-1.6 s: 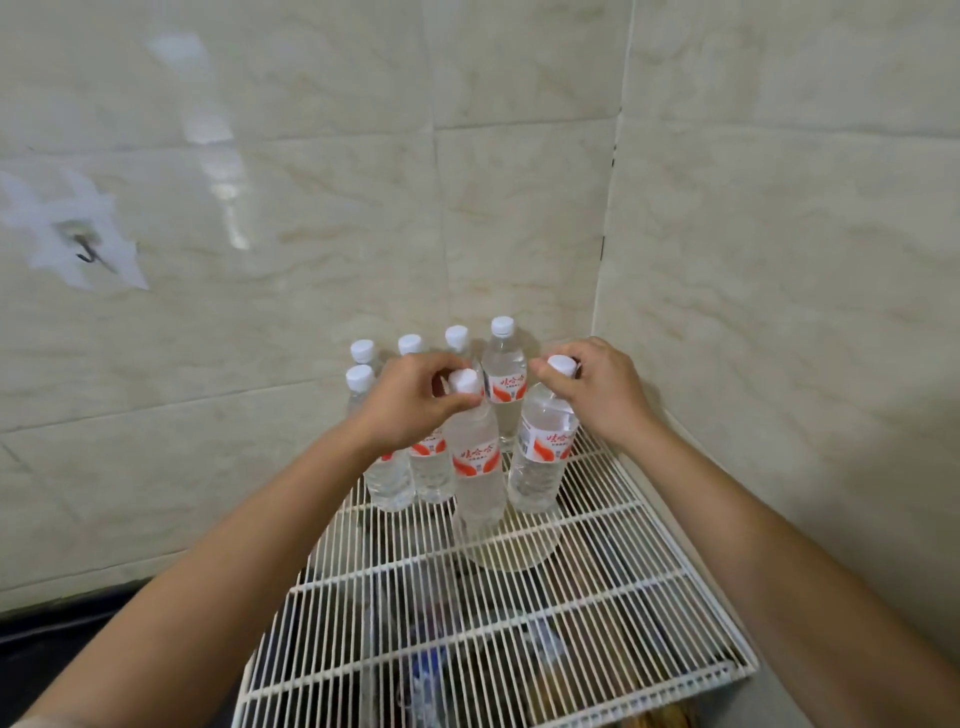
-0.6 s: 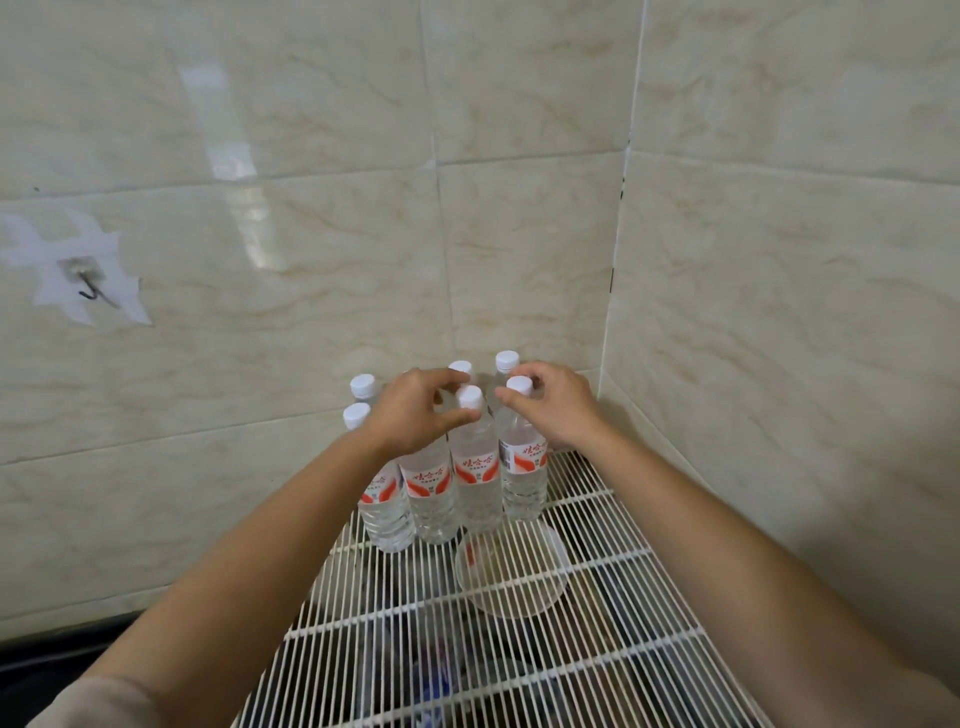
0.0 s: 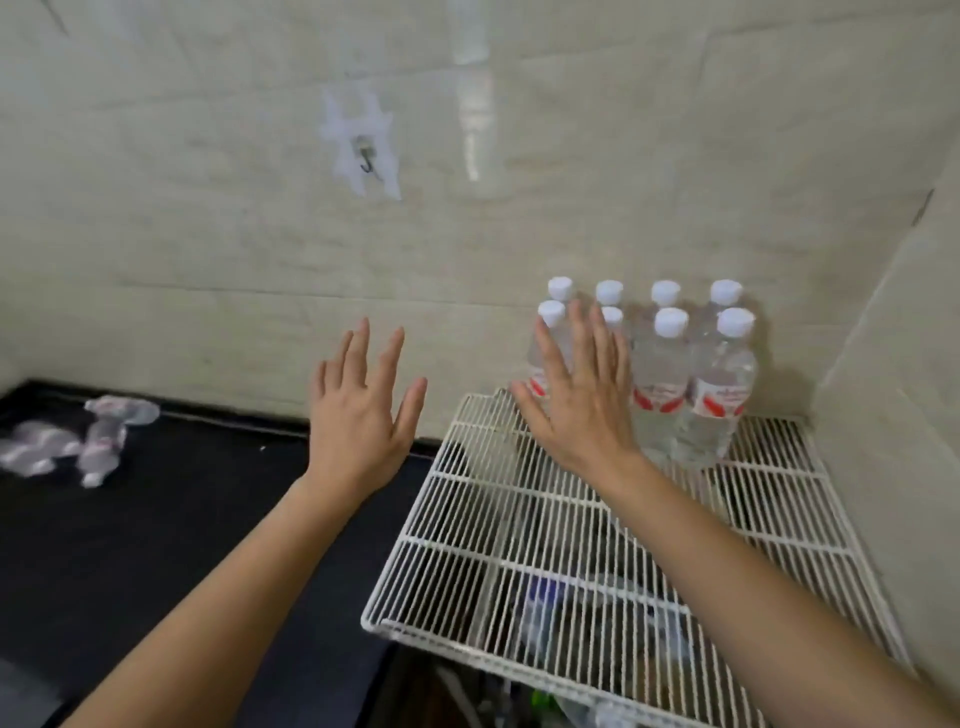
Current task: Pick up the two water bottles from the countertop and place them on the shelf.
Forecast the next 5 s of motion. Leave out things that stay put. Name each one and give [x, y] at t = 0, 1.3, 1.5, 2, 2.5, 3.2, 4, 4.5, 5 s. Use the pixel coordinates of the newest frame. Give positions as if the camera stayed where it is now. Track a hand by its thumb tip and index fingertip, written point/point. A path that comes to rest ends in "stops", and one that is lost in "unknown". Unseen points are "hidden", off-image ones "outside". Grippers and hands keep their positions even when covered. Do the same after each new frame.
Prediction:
clear water bottle with white cap: [21, 458] [21, 458] [21, 458] [21, 458] [21, 458] [21, 462] [33, 469] outside outside
clear water bottle with white cap: [48, 438] [48, 438] [48, 438] [48, 438] [48, 438] [55, 438] [70, 437] [10, 458] outside
left hand: [417, 382]/[393, 337] outside outside outside outside [5, 475]/[30, 441] [18, 482]/[44, 457] outside outside
right hand: [517, 382]/[543, 316] outside outside outside outside/[2, 423] [50, 453]/[82, 445] [56, 468]/[85, 450] outside/[16, 479] outside

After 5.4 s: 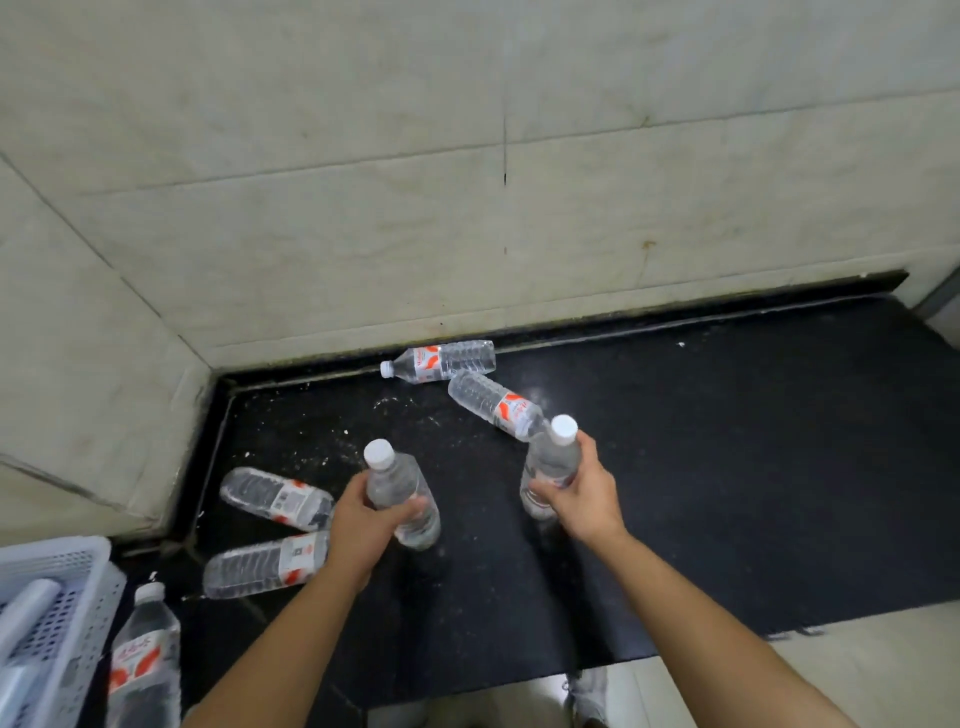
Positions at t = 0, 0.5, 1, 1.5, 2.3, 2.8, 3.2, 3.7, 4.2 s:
clear water bottle with white cap: [402, 497] [566, 468] outside outside outside outside outside outside outside
clear water bottle with white cap: [549, 470] [768, 484] outside outside outside outside outside outside outside
left hand: [424, 505]/[396, 476] [607, 442]/[566, 408] outside outside outside outside outside outside outside
right hand: [533, 487]/[563, 433] [755, 470]/[791, 438] outside outside outside outside outside outside outside

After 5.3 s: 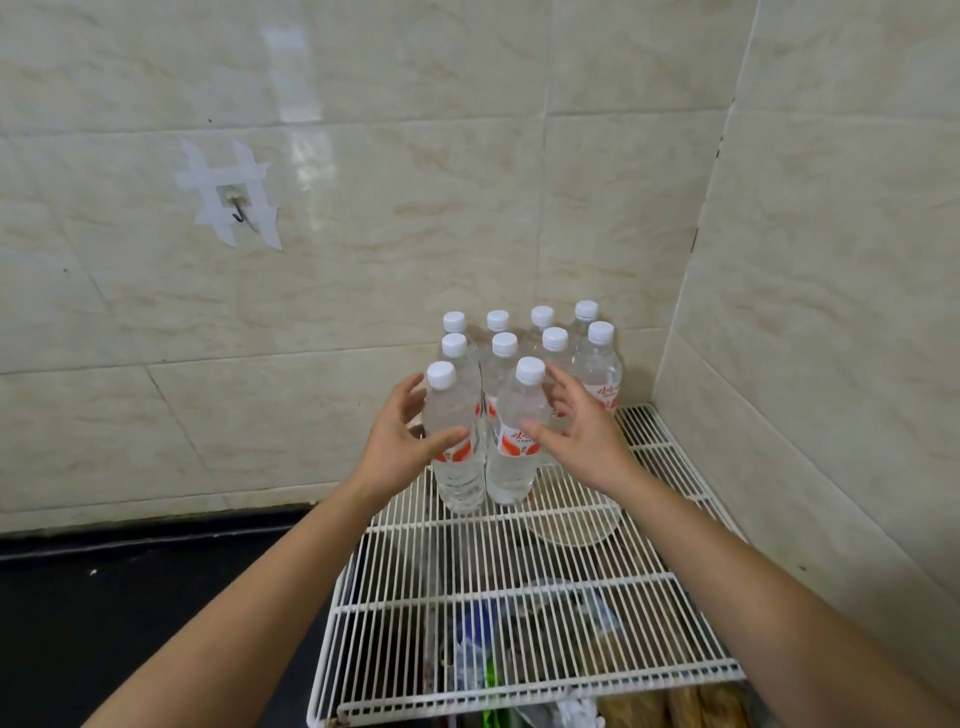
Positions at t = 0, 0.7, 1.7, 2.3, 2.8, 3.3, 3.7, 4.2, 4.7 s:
clear water bottle with white cap: [453, 438] [460, 435] [463, 421] stops
left hand: [464, 435]/[428, 379] [471, 485]/[467, 466] [301, 526]/[257, 480] unknown
right hand: [519, 424]/[544, 364] [514, 457]/[523, 447] [428, 495]/[444, 421] outside outside outside outside outside outside

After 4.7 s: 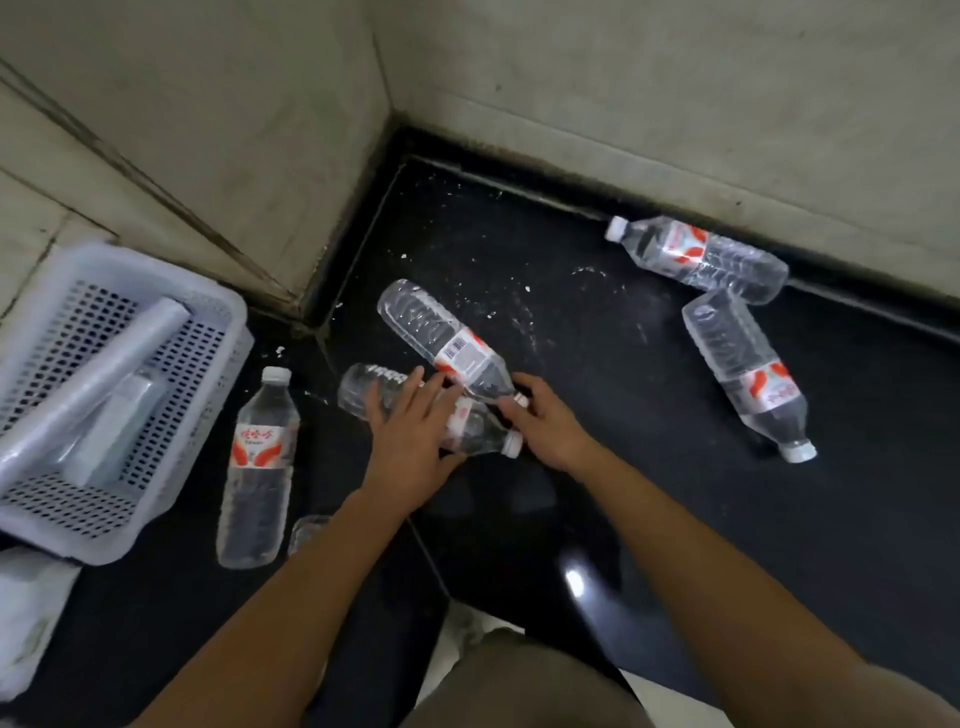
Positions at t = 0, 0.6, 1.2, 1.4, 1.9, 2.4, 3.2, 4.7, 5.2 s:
clear water bottle with white cap: [430, 411] [438, 411] [371, 522] [443, 594] outside hidden hidden hidden hidden
clear water bottle with white cap: [451, 344] [604, 419] [582, 539] [657, 637] outside hidden hidden hidden hidden
left hand: [456, 466]/[450, 397] [468, 451]/[428, 385] [406, 533]/[377, 480] [476, 594]/[457, 499] unknown
right hand: [499, 401]/[512, 378] [594, 373]/[615, 373] [546, 558]/[613, 481] [612, 653]/[705, 550] outside unknown

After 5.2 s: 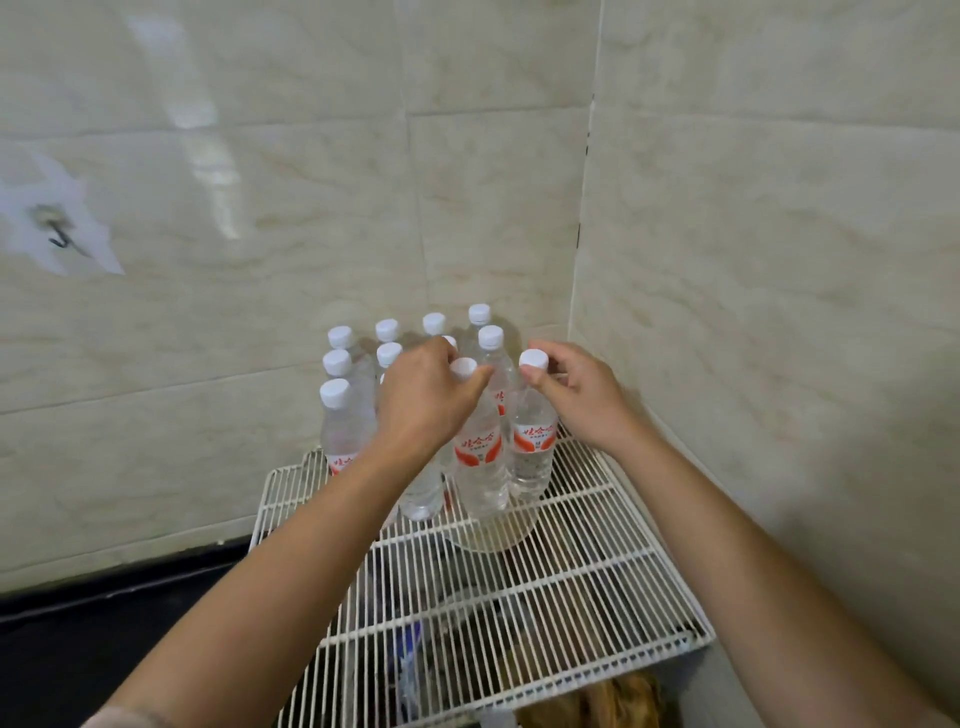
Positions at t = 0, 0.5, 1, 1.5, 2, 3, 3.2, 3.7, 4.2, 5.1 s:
clear water bottle with white cap: [475, 440] [464, 442] [460, 440] [460, 440] [455, 463] stops
clear water bottle with white cap: [531, 429] [516, 427] [509, 432] [508, 431] hidden hidden hidden hidden hidden hidden
left hand: [488, 362]/[452, 382] [489, 375]/[451, 364] [467, 394]/[457, 359] [465, 392]/[455, 353] [311, 427]/[264, 375] unknown
right hand: [521, 367]/[525, 344] [503, 376]/[505, 343] [507, 350]/[505, 338] [497, 362]/[491, 350] [417, 381]/[432, 323] unknown

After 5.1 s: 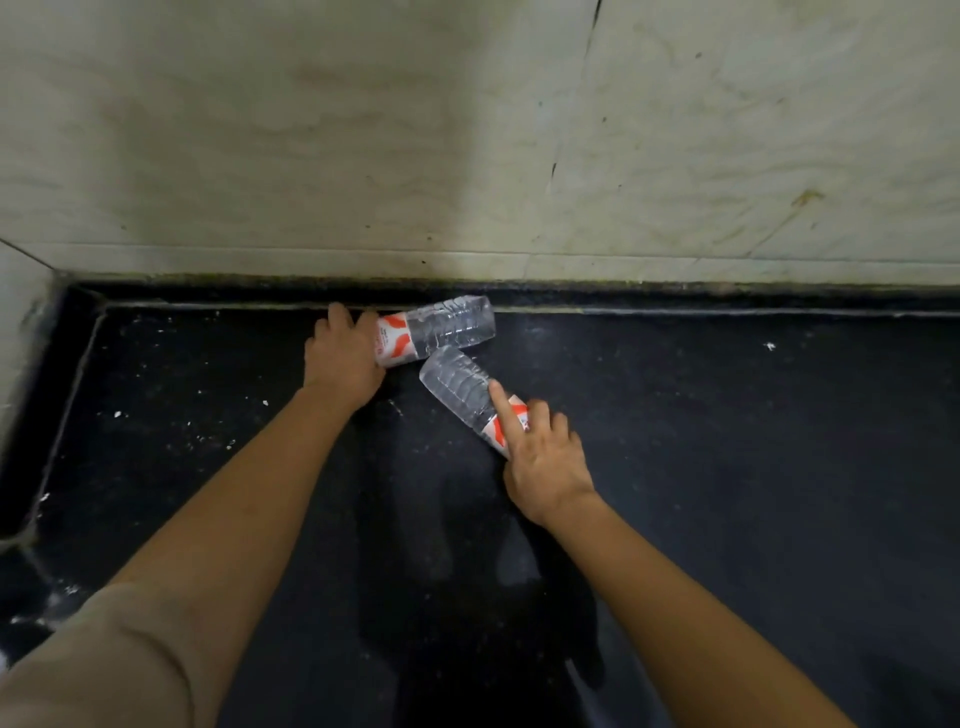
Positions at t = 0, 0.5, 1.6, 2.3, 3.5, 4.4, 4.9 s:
clear water bottle with white cap: [420, 332] [423, 428] [503, 499] [585, 457] hidden outside outside
clear water bottle with white cap: [480, 402] [551, 461] [650, 496] [793, 522] hidden outside outside
left hand: [378, 372]/[363, 322] [436, 488]/[399, 471] [572, 551]/[499, 466] [655, 519]/[605, 465] unknown
right hand: [513, 460]/[505, 376] [580, 528]/[582, 428] [602, 560]/[690, 448] [728, 529]/[792, 503] unknown

